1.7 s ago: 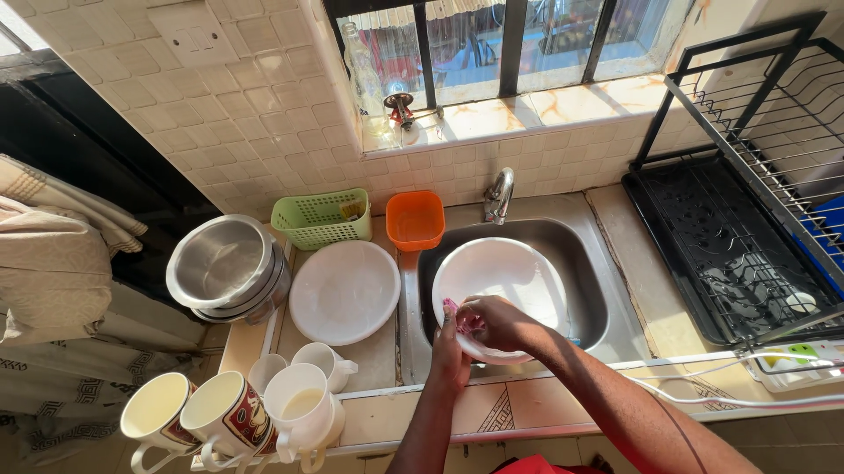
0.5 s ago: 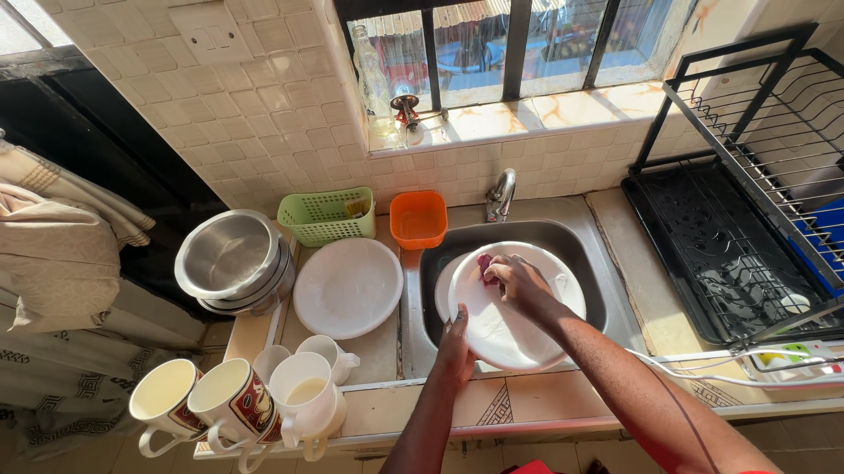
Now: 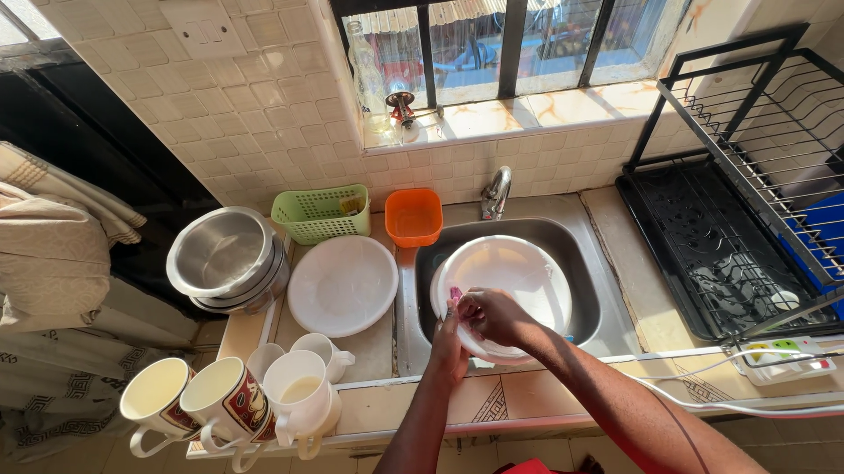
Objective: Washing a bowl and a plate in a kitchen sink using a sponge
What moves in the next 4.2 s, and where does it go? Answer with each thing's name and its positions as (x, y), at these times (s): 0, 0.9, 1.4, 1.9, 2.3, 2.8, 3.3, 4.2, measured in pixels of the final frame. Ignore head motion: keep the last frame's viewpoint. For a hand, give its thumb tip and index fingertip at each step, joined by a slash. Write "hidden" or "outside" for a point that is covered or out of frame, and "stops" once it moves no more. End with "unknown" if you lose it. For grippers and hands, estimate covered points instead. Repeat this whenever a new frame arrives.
white deep plate: (501, 299) (494, 293) (510, 302) (497, 289) (493, 287) (494, 288) (503, 292) (492, 284)
pink sponge: (458, 302) (514, 283) (463, 272) (467, 329) (524, 302) (545, 264) (547, 259) (538, 275)
left hand: (451, 297)/(466, 295) (449, 295)/(456, 296) (453, 295)/(472, 294) (440, 295)/(457, 295) (448, 293)/(452, 294) (450, 292)/(455, 294) (451, 293)/(460, 295) (413, 297)/(452, 288)
right hand: (474, 323)/(463, 314) (521, 294)/(515, 300) (474, 289)/(464, 285) (489, 337)/(478, 338) (532, 314)/(531, 315) (545, 272)/(545, 264) (544, 258)/(551, 252) (539, 272)/(538, 271)

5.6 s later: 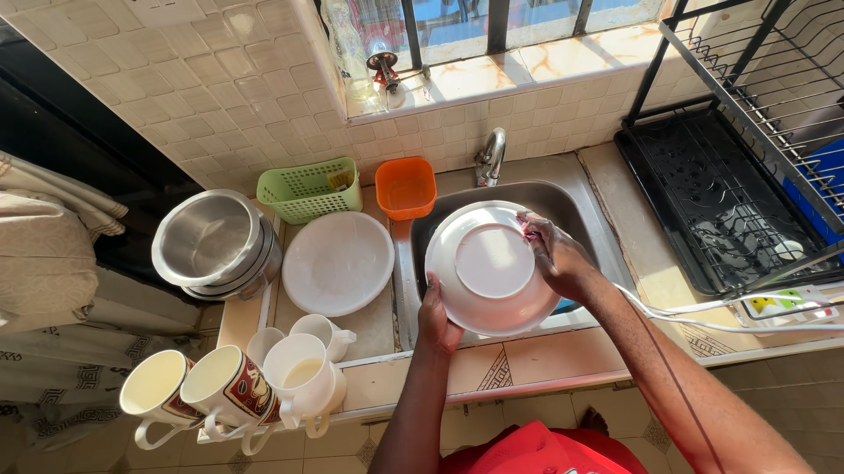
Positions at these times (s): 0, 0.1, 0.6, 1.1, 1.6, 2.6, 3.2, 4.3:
white deep plate: (493, 269) (496, 270) (511, 289) (509, 287) (496, 281) (475, 264) (468, 271) (481, 274)
left hand: (431, 271)/(451, 261) (432, 270)/(454, 263) (447, 270)/(474, 272) (441, 264)/(472, 266) (427, 270)/(458, 263) (412, 274)/(441, 259) (400, 274)/(445, 271) (421, 271)/(454, 256)
right hand: (531, 241)/(526, 233) (523, 236)/(519, 226) (460, 272)/(451, 251) (449, 269)/(446, 258) (500, 237)/(497, 222) (452, 335)/(464, 276) (452, 321)/(439, 315) (434, 250)/(439, 248)

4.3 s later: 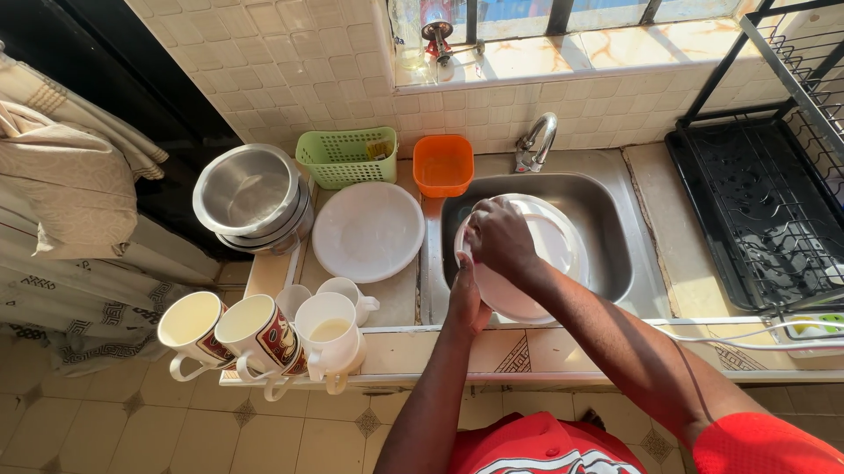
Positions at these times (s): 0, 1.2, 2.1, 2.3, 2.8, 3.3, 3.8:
white deep plate: (518, 259) (507, 234) (531, 259) (534, 264) (527, 254) stops
pink sponge: hidden (546, 246) (506, 217) (487, 246) (484, 275) (539, 257) (550, 243)
left hand: (458, 248)/(492, 238) (444, 243)/(466, 233) (470, 242)/(500, 243) (472, 241)/(503, 244) (464, 240)/(496, 245) (467, 242)/(498, 236) (466, 245)/(493, 237)
right hand: (470, 230)/(476, 229) (551, 251)/(544, 242) (504, 226)/(503, 207) (483, 252)/(479, 235) (493, 289)/(474, 268) (538, 257)/(535, 251) (559, 238)/(561, 217)

